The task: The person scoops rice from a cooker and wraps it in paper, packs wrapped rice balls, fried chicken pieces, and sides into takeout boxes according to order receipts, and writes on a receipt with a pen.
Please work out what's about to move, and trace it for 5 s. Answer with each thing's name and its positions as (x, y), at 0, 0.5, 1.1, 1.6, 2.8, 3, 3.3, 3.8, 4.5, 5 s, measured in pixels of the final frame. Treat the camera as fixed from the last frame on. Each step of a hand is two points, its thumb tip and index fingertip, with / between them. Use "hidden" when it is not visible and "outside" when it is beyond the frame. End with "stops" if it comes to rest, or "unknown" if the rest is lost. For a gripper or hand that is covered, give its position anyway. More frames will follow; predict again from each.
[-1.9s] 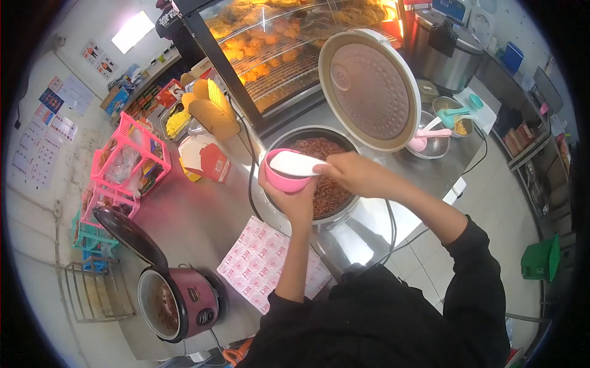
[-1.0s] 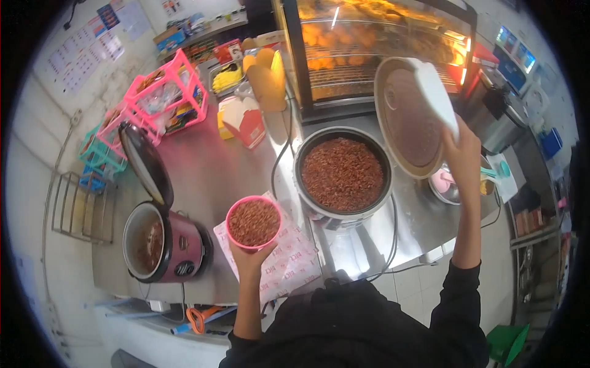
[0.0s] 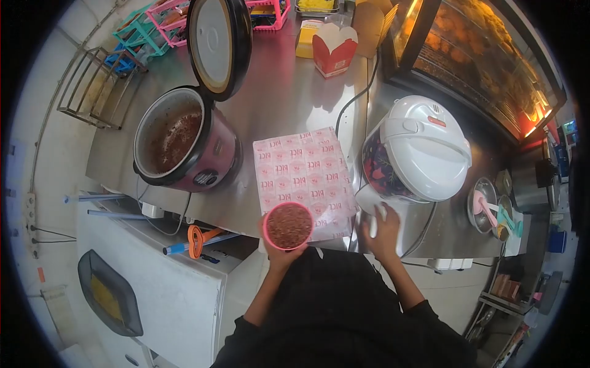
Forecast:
small pink bowl: (288, 226) (304, 188) (375, 224) stops
pink printed paper wrapper with red rice: (304, 182) (304, 182) (304, 182) (300, 183) (300, 180) (302, 190) (300, 189) (302, 189) (303, 193) (298, 195)
left hand: (306, 243)/(271, 213) (294, 216)/(272, 179) (275, 241)/(274, 223) (265, 235)/(263, 232) (261, 215)/(265, 213) (260, 208)/(263, 208) (313, 216)/(299, 195) (315, 214)/(297, 193) (293, 224)/(282, 206) (281, 210)/(282, 208)
right hand: (363, 224)/(372, 208) (305, 190)/(304, 174) (365, 234)/(370, 217) (316, 237)/(314, 228) (337, 191)/(338, 195) (333, 184)/(335, 188) (322, 170)/(325, 163) (292, 173)/(287, 159) (300, 218)/(297, 197) (320, 202)/(317, 184)

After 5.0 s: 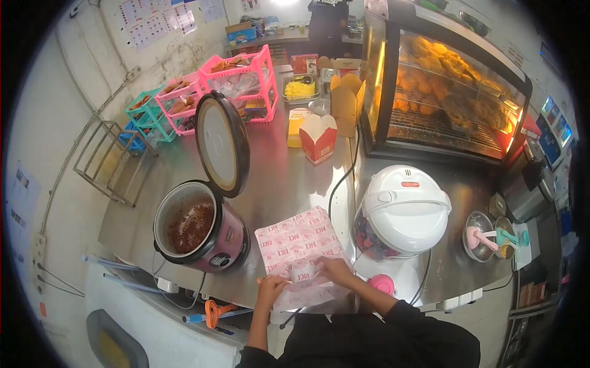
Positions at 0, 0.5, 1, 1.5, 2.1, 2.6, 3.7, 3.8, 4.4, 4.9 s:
small pink bowl: (382, 285) (382, 285) (382, 285) (382, 285) (313, 267) (293, 255) hidden hidden hidden hidden
white rice paddle: (367, 267) (367, 267) (367, 267) (367, 267) (367, 267) (371, 282) hidden hidden hidden hidden
pink printed paper wrapper with red rice: (302, 271) (301, 270) (299, 270) (317, 290) (280, 280) (282, 276) (527, 323) (537, 317) (554, 241) (544, 178)
left hand: (288, 285)/(288, 283) (290, 274)/(298, 261) (301, 283)/(282, 266) (311, 282)/(320, 276) (272, 277)/(277, 273) (277, 276)/(280, 270) (532, 320)/(529, 321) (540, 313)/(537, 314) (554, 231)/(550, 232) (541, 168)/(538, 171)
right hand: (321, 275)/(317, 260) (320, 273)/(312, 260) (306, 274)/(308, 253) (328, 284)/(328, 267) (329, 284)/(341, 263) (371, 299)/(377, 286) (530, 323)/(527, 320) (539, 317)/(536, 315) (557, 240)/(555, 237) (547, 177)/(543, 175)

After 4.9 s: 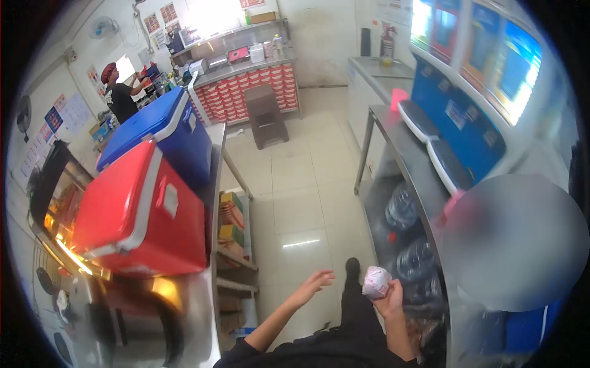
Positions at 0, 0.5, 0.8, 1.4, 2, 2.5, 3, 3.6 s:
pink printed paper wrapper with red rice: (376, 282) (276, 131) (261, 100) (181, 101) (117, 149) (100, 160) (122, 169) hidden
left hand: (325, 274)/(329, 271) (274, 130)/(274, 136) (247, 95)/(249, 100) (180, 116)/(183, 119) (130, 163)/(134, 166) (127, 156)/(128, 160) (126, 130)/(125, 130) (150, 101)/(150, 101)
right hand: (390, 280)/(375, 272) (278, 126)/(276, 127) (262, 95)/(261, 99) (180, 98)/(179, 100) (116, 148)/(115, 152) (100, 160)/(99, 167) (122, 169)/(119, 174) (129, 124)/(123, 120)

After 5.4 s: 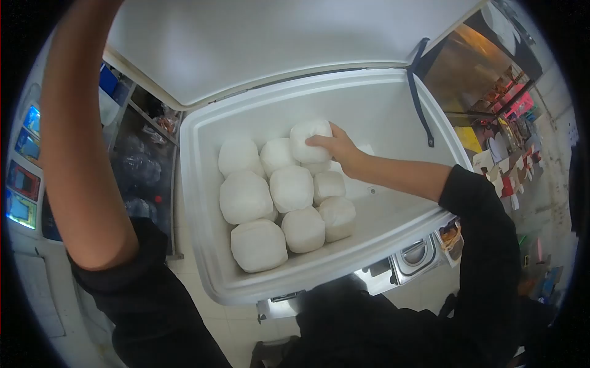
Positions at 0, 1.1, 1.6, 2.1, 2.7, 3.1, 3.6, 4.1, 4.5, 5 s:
white wrapped rice ball: hidden (510, 246) (483, 181) (470, 191) stops
white wrapped rice ball: hidden (519, 254) (489, 175) (506, 190) (492, 189) stops
yellow-handled knife: hidden hidden (466, 156) (466, 156) (466, 156) (470, 157) (477, 143) (472, 144) stops
red and white takeout box: (473, 212) (473, 212) (480, 216) (475, 221) (485, 215) stops

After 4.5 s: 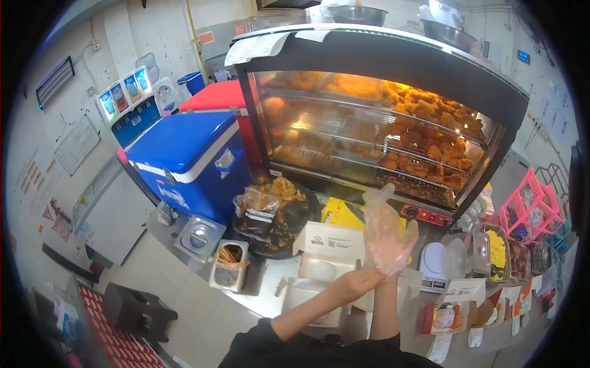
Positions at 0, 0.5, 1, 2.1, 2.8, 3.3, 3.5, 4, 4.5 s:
printed order receipt: (242, 52) (242, 52) (249, 89) (436, 179) (411, 225) (368, 239) (358, 224) (341, 222) (345, 248)
left hand: (377, 286)/(384, 279) (222, 92)/(229, 92) (250, 107)/(245, 88) (440, 208)/(426, 169) (420, 250)/(393, 223) (382, 254)/(350, 240) (374, 253)/(347, 227) (358, 252)/(332, 219) (352, 284)/(336, 242)
right hand: (425, 234)/(405, 208) (412, 225)/(408, 203) (415, 259)/(413, 244) (446, 172)/(459, 155) (457, 170)/(458, 168) (443, 153)/(442, 146) (429, 146)/(426, 141) (426, 147)/(426, 134) (396, 298)/(407, 287)

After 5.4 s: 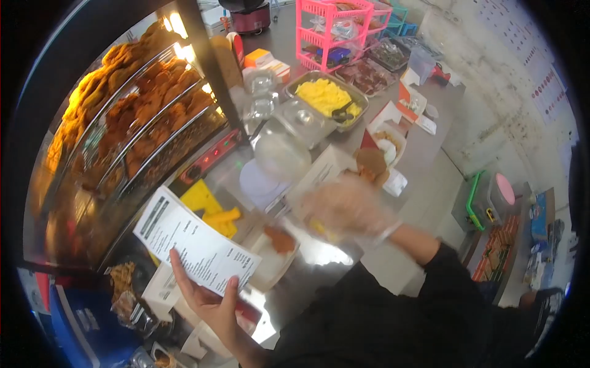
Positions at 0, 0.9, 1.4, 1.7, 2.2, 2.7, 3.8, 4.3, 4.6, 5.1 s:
printed order receipt: (194, 244) (269, 155) (263, 167) (274, 166) (278, 216) outside hidden hidden hidden (488, 125)
black serving scoop: (342, 113) (342, 117) (339, 122) (337, 132) (348, 101) (247, 264) (352, 114) (352, 114) (352, 114) hidden
left hand: (238, 277)/(173, 251) (301, 167)/(251, 160) (298, 176)/(249, 175) (314, 176)/(258, 177) (322, 227)/(252, 234) outside unknown
right hand: (314, 209)/(314, 201) (352, 112)/(347, 111) (350, 116)/(339, 116) (348, 125)/(336, 119) (349, 107)/(344, 105) (250, 279)/(251, 268) unknown

